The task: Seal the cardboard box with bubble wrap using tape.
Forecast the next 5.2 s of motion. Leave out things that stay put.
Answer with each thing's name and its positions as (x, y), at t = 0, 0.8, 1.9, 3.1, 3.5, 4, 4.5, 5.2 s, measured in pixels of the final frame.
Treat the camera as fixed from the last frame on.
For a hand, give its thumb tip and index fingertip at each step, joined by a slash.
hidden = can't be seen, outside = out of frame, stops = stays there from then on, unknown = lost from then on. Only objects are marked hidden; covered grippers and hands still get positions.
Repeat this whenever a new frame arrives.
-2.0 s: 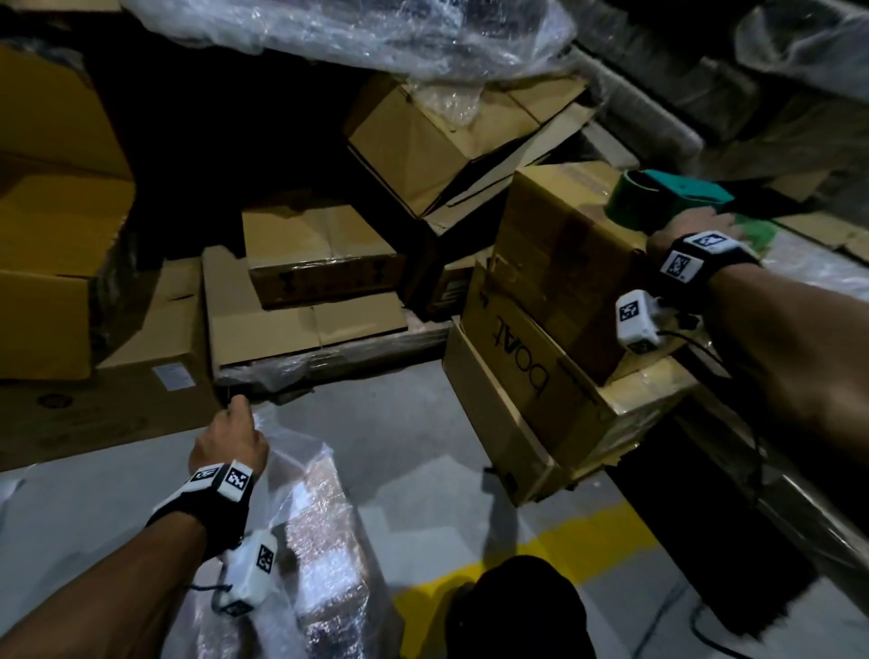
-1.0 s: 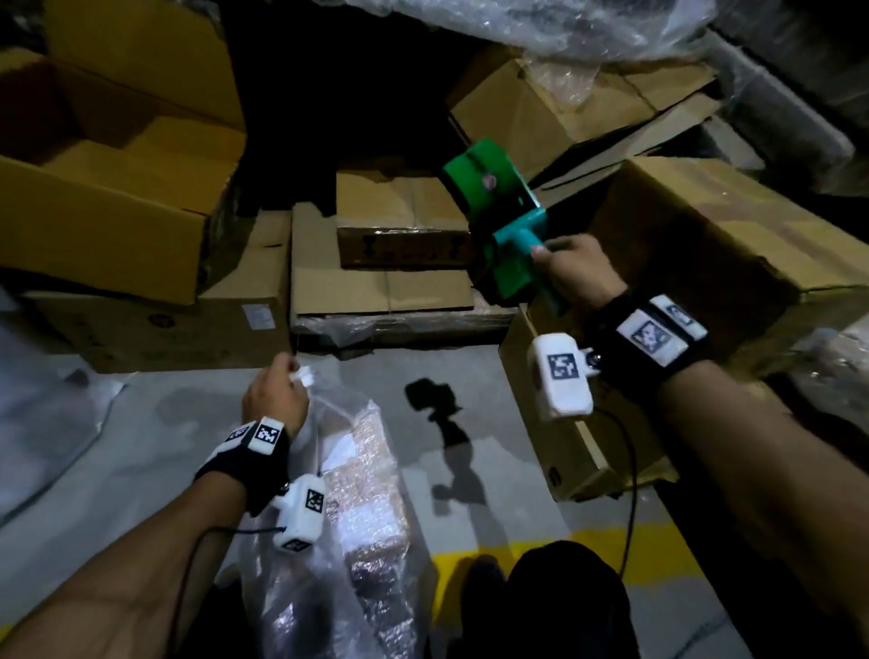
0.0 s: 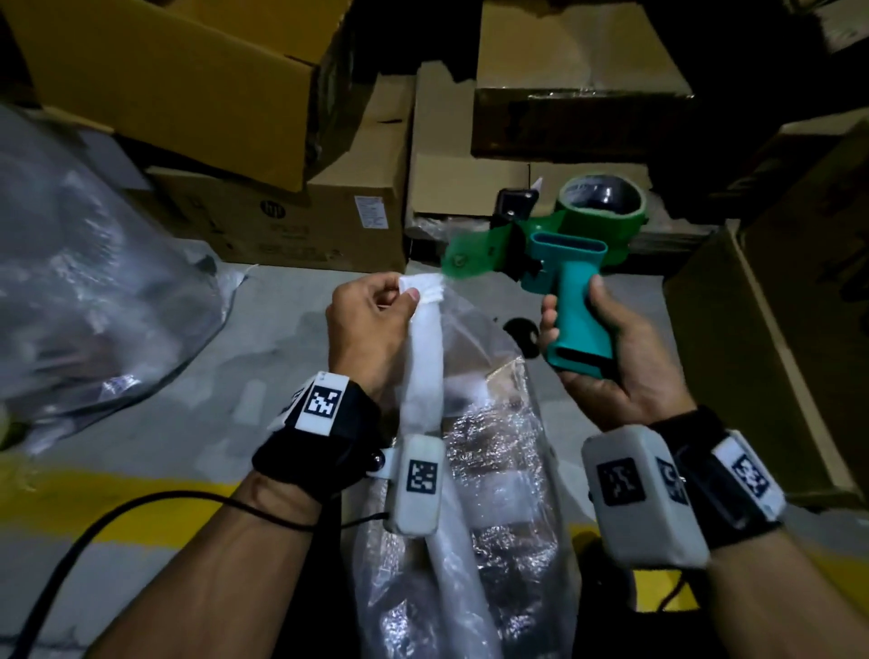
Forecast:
green and teal tape dispenser: (565, 255) (503, 217) (503, 228) (496, 222) (483, 233) (461, 225) (550, 211) (559, 228)
clear plastic bag with bubble-wrapped box: (468, 482) (474, 488) (471, 492) (470, 500) (465, 504) (435, 480) (467, 438) (458, 428)
left hand: (414, 289)/(415, 285) (429, 288)/(379, 254) (434, 275)/(418, 275) (372, 249)/(358, 245) (364, 257)/(358, 258) (359, 248)/(351, 277) (456, 192)/(437, 200) (442, 188)/(424, 205)
right hand: (595, 275)/(553, 284) (508, 280)/(499, 275) (515, 299)/(508, 282) (517, 295)/(495, 289) (503, 325)/(491, 301) (467, 306)/(466, 289) (539, 257)/(525, 264) (560, 287)/(549, 287)

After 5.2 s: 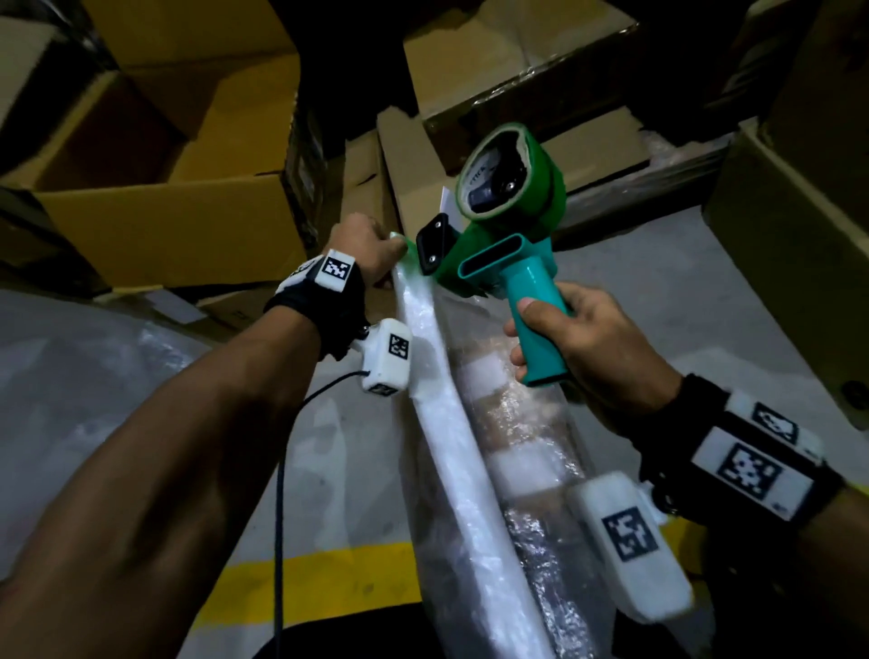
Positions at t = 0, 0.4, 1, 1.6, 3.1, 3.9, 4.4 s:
green and teal tape dispenser: (500, 245) (507, 244) (516, 228) (532, 246) (517, 262) (508, 266) (509, 293)
clear plastic bag with bubble-wrapped box: (496, 455) (497, 460) (499, 449) (511, 443) (520, 466) (502, 467) (505, 466)
left hand: (401, 240)/(392, 261) (419, 242)/(419, 252) (437, 216)/(427, 219) (445, 193)/(448, 218) (432, 257)/(439, 288) (409, 259)/(416, 283) (385, 263)/(395, 278)
right hand: (522, 299)/(516, 301) (532, 305)/(530, 303) (521, 291)/(529, 288) (550, 306)/(552, 301) (535, 316)/(535, 313) (523, 327)/(528, 323) (537, 362)/(542, 350)

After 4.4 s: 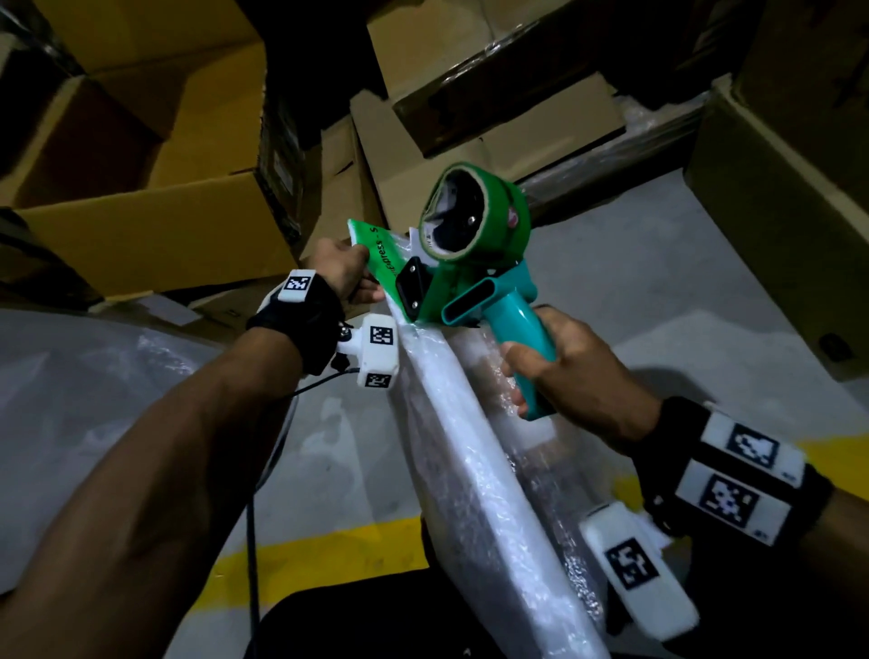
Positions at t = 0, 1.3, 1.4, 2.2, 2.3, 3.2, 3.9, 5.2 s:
green and teal tape dispenser: (472, 279) (472, 296) (468, 296) (464, 310) (461, 306) (452, 324) (458, 328) (459, 343)
clear plastic bag with bubble-wrapped box: (489, 442) (494, 459) (493, 459) (462, 417) (456, 408) (449, 413) (437, 404) (437, 407)
left hand: (359, 255)/(370, 269) (400, 295)/(409, 328) (394, 301)/(406, 328) (335, 276)/(350, 290) (341, 264)/(360, 278) (382, 319)/(390, 330) (345, 312)/(353, 318) (393, 347)/(400, 347)
right hand: (503, 342)/(508, 330) (500, 352)/(504, 341) (499, 352)/(503, 340) (509, 370)/(505, 360) (503, 366)/(502, 353) (493, 377)/(495, 368) (501, 385)/(500, 377) (501, 401)/(500, 391)

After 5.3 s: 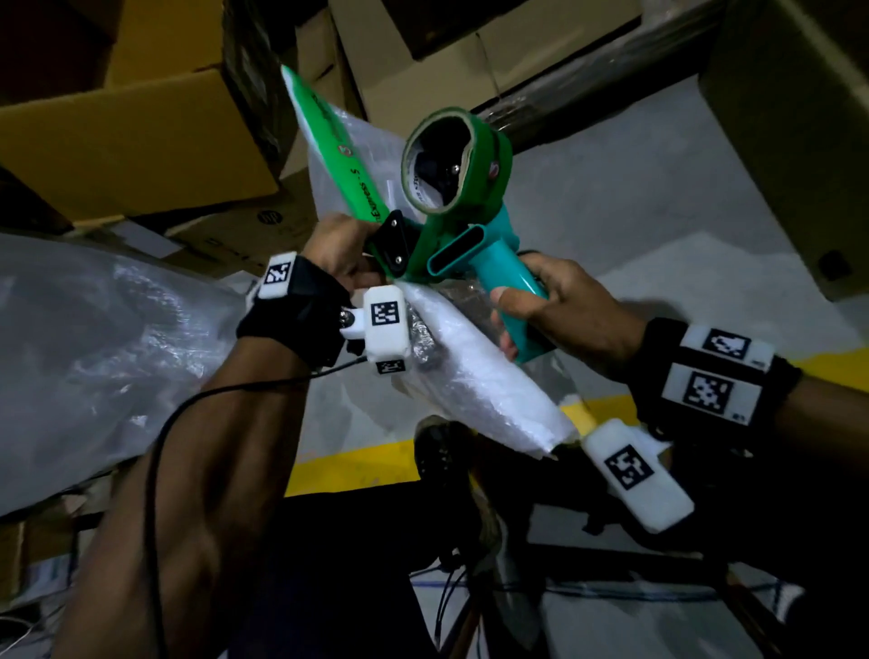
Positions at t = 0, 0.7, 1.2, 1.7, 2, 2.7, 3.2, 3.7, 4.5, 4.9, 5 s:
green and teal tape dispenser: (455, 228) (456, 249) (473, 283) (468, 301) (467, 273) (481, 225) (498, 285) (516, 323) (523, 357) (525, 353) (527, 350)
clear plastic bag with bubble-wrapped box: (428, 306) (418, 310) (397, 268) (391, 277) (400, 250) (415, 266) (419, 255) (433, 270) (444, 272) (442, 273) (445, 282)
left hand: (381, 233)/(391, 230) (360, 241)/(366, 239) (359, 247)/(375, 264) (405, 304)/(416, 322) (390, 270)/(397, 272) (395, 205)/(402, 206) (401, 280)/(405, 287) (381, 302)/(405, 319) (513, 412)/(459, 396) (492, 424)/(466, 389) (476, 424)/(470, 414)
right hand: (494, 293)/(496, 286) (494, 314)/(498, 304) (528, 344)/(529, 337) (525, 355)/(526, 350) (508, 337)/(508, 326) (508, 303)/(515, 289) (551, 353)/(548, 346) (572, 382)/(565, 372) (570, 416)/(567, 409) stops

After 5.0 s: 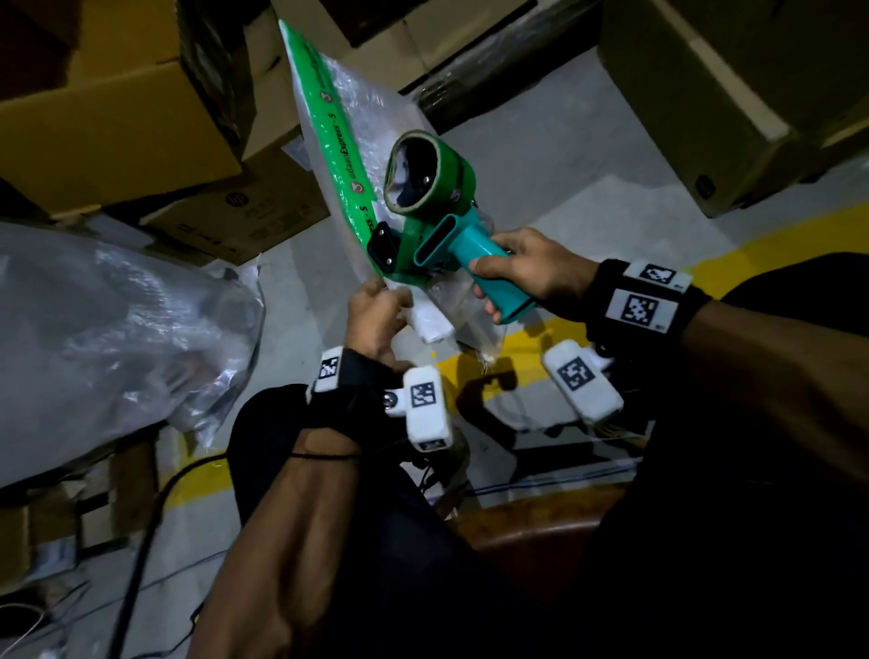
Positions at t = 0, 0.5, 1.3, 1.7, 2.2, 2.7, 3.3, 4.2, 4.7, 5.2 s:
green and teal tape dispenser: (434, 224) (430, 214) (442, 206) (456, 226) (466, 227) (489, 210) (495, 187) (562, 85) (587, 83) (584, 82)
clear plastic bag with bubble-wrapped box: (375, 187) (374, 190) (379, 185) (393, 188) (394, 198) (405, 193) (406, 211) (416, 280) (374, 289) (379, 267)
left hand: (411, 298)/(408, 294) (366, 213)/(368, 244) (332, 200)/(344, 206) (353, 204)/(366, 229) (397, 283)/(365, 223) (373, 223)/(392, 179) (364, 200)/(360, 194) (408, 222)/(391, 228) (548, 181)/(511, 164) (531, 157)/(512, 165)
right hand: (470, 266)/(472, 266) (464, 262)/(464, 259) (472, 273)/(475, 262) (489, 284)/(491, 278) (502, 283)/(504, 278) (523, 262)/(520, 264) (531, 276)/(521, 228) (574, 152)/(604, 134) (610, 142)/(633, 126) (627, 143)/(621, 130)

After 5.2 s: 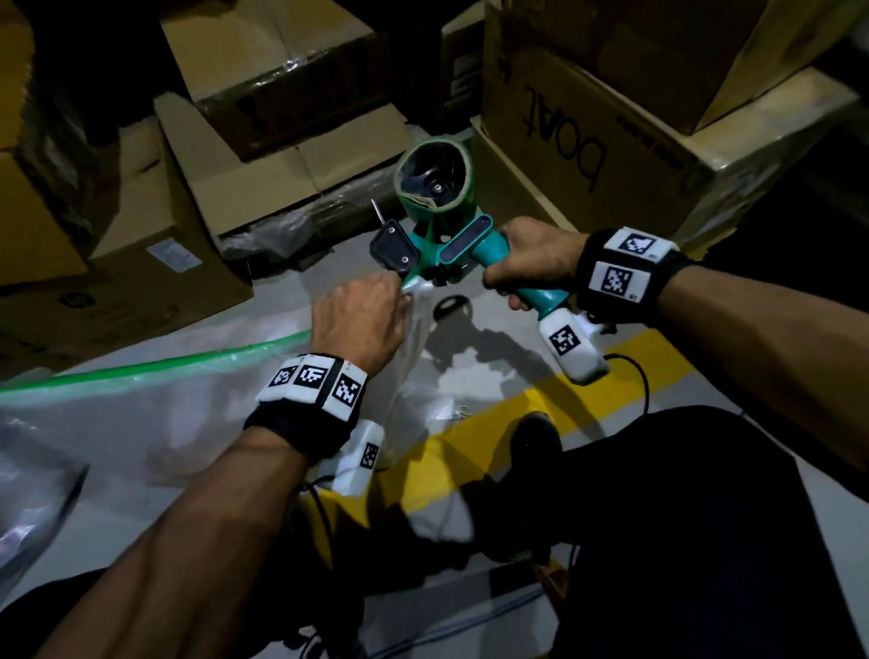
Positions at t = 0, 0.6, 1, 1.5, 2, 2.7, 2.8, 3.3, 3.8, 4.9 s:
green and teal tape dispenser: (451, 228) (445, 221) (495, 192) (530, 177) (542, 237) (465, 300) (461, 306) (448, 312) (440, 322) (439, 324)
clear plastic bag with bubble-wrapped box: (231, 408) (238, 408) (240, 416) (231, 397) (292, 412) (303, 406) (298, 407) (301, 391) (301, 394) (290, 395)
left hand: (406, 291)/(388, 296) (417, 287)/(399, 294) (419, 303)/(402, 310) (402, 268)/(387, 270) (391, 234)/(370, 251) (385, 238)/(386, 245) (383, 236)/(384, 244) (387, 241)/(389, 243) (399, 248)/(387, 251) (366, 251)/(372, 250)
right hand: (493, 282)/(488, 269) (485, 273)/(488, 257) (524, 241)/(523, 233) (547, 229)/(553, 228) (514, 302)/(517, 300) (438, 375)/(449, 366) (431, 378)/(442, 373) (418, 378)/(425, 374) (406, 387)/(412, 384) (404, 384)/(405, 389)

